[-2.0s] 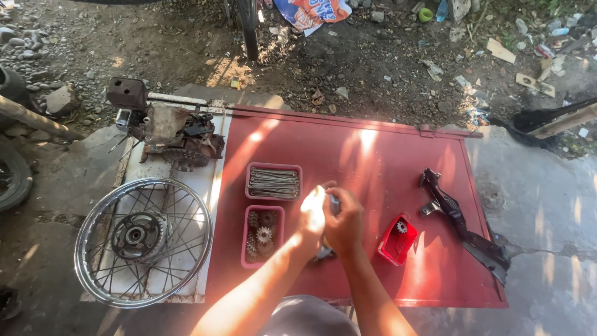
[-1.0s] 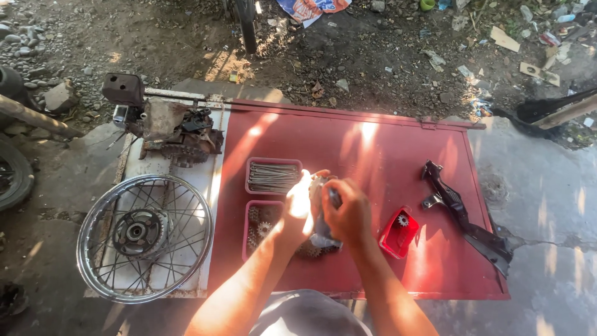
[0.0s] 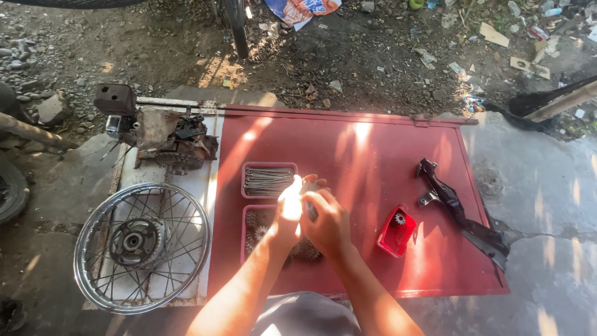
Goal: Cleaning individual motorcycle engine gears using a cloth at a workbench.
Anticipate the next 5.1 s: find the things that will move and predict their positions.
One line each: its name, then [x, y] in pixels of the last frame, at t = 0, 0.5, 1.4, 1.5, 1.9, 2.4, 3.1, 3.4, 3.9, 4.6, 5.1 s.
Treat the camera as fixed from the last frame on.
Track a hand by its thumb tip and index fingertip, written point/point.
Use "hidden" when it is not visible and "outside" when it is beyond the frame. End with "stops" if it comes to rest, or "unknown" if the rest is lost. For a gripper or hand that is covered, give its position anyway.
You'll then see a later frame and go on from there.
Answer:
blue cleaning cloth: [312, 211] [321, 229] [320, 230] [320, 232] [312, 230] [309, 232] [312, 238] [300, 238] [306, 238] [311, 215] [310, 241]
small steel sprocket gear: [309, 190] [309, 192] [308, 200] [308, 201] [305, 197] [302, 198] [308, 203] [298, 196] [295, 192] [303, 196] [300, 195]
right hand: [305, 202]/[304, 202] [315, 202]/[315, 200] [322, 200]/[323, 196] [328, 197]/[327, 195] [312, 204]/[310, 199] [305, 210]/[306, 207] [318, 196]/[318, 196] [297, 213]/[297, 210] [306, 205]/[305, 202] stops

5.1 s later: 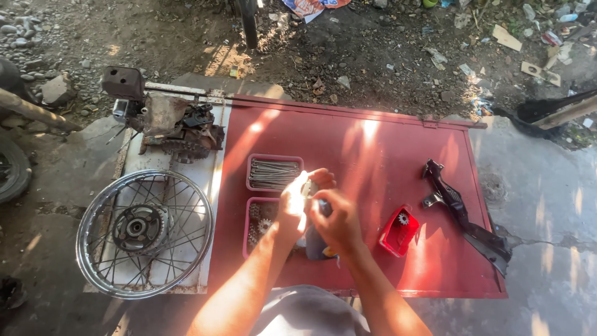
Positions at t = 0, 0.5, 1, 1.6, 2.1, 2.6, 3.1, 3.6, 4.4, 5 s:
blue cleaning cloth: [316, 237] [322, 226] [321, 225] [319, 228] [316, 231] [316, 223] [315, 227] [319, 227] [314, 227] [316, 214]
left hand: [304, 175]/[323, 171] [319, 181]/[332, 173] [329, 182]/[338, 173] [311, 184]/[325, 178] [303, 177]/[322, 174] [305, 180]/[323, 175] [313, 182]/[331, 176] [318, 187]/[334, 181] [310, 185]/[326, 177] [304, 168]/[325, 163]

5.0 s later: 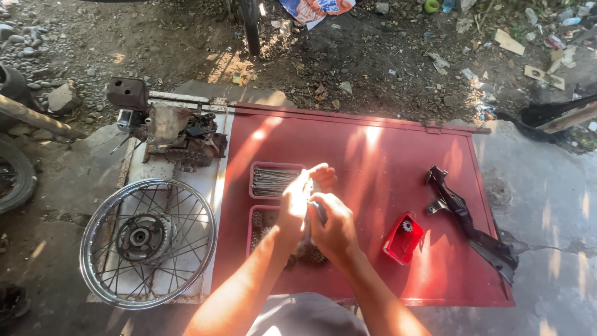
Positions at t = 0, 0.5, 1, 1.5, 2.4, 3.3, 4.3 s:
blue cleaning cloth: [315, 219] [327, 229] [320, 224] [338, 211] [318, 228] [324, 224] [323, 218]
small steel sprocket gear: [309, 189] [317, 195] [317, 191] [314, 195] [320, 200] [329, 201] [327, 199]
left hand: [303, 174]/[324, 168] [314, 177]/[337, 174] [319, 183]/[338, 178] [296, 169]/[319, 171] [326, 184]/[318, 189] [339, 197]/[331, 190] [329, 199]/[330, 196]
right hand: [312, 201]/[312, 199] [327, 195]/[329, 192] [317, 196]/[317, 193] [355, 189]/[355, 179] [333, 200]/[322, 195] [342, 194]/[332, 191] [335, 192]/[331, 188]

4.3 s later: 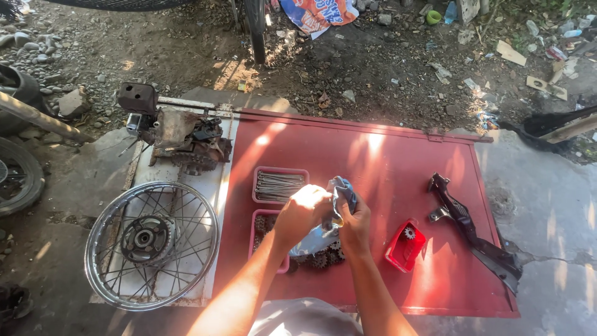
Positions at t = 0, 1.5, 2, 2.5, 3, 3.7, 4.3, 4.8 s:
blue cleaning cloth: [326, 222] [331, 228] [338, 223] [335, 223] [339, 224] [338, 219] [334, 221] [334, 227]
small steel sprocket gear: [331, 203] [331, 210] [333, 214] stops
left hand: [332, 203]/[334, 200] [324, 217]/[332, 204] [326, 215]/[335, 205] [331, 218]/[335, 211] [330, 219]/[335, 213] [327, 217]/[332, 210] [325, 216]/[327, 219] [326, 222]/[331, 214]
right hand: [339, 197]/[335, 193] [341, 208]/[340, 196] [341, 212]/[339, 205] [345, 211]/[339, 204] [345, 213]/[340, 208] [348, 214]/[344, 209] [336, 221]/[337, 210] [339, 215]/[335, 210]

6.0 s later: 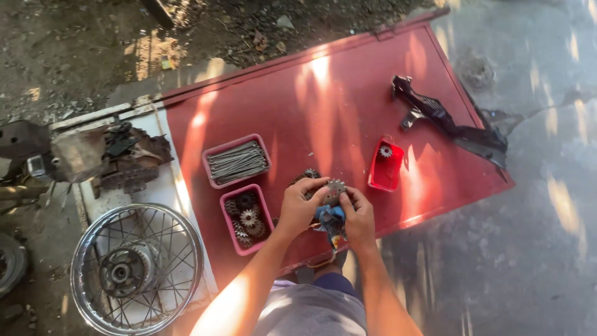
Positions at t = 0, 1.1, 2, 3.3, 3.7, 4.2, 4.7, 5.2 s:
blue cleaning cloth: [329, 218] [351, 202] [339, 202] [332, 205] [329, 208] [326, 206] [318, 208] [261, 207]
small steel sprocket gear: [334, 191] [380, 163] [380, 148] stops
rusty brown sprocket gear: hidden [284, 182] [284, 182] [284, 182] [284, 182] [283, 189] [277, 181] [243, 160]
left hand: [329, 189]/[328, 180] [375, 172]/[367, 163] [366, 164]/[363, 154] [291, 193]/[277, 184] [290, 194]/[279, 189] [284, 190]/[280, 188] [280, 186]/[278, 182] [247, 163]/[243, 158]
right hand: [341, 193]/[338, 189] [379, 172]/[384, 165] [371, 163]/[378, 154] [298, 193]/[297, 184] [292, 197]/[296, 185] [286, 196]/[286, 190] [281, 193]/[282, 182] [253, 179]/[248, 154]

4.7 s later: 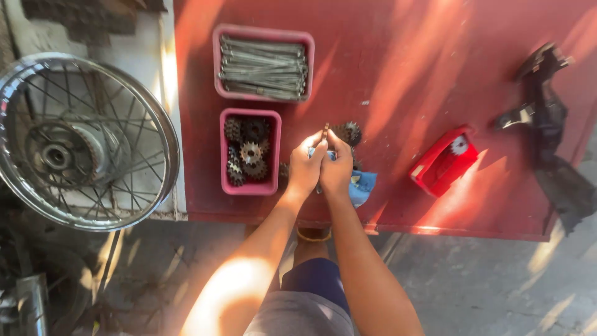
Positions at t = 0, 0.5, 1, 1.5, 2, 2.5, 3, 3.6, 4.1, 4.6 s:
blue cleaning cloth: [356, 185] [323, 213] [342, 270] [374, 279] [448, 194] [477, 195] [431, 249] [436, 274] [426, 258] [415, 251]
rusty brown sprocket gear: [326, 133] [332, 139] [339, 178] [365, 145] [417, 167] hidden [566, 219] [424, 90] [547, 200] [497, 151]
left hand: [327, 144]/[326, 133] [335, 145]/[327, 127] [348, 178]/[353, 107] [372, 171]/[385, 144] [387, 96]/[428, 11] unknown
right hand: [321, 147]/[328, 131] [331, 170]/[340, 126] [348, 235]/[360, 140] [396, 214]/[428, 122] [429, 189]/[411, 193] [446, 192]/[474, 156] [473, 184]/[472, 150] [485, 208]/[459, 185] [509, 156]/[480, 146] [484, 152]/[465, 142]

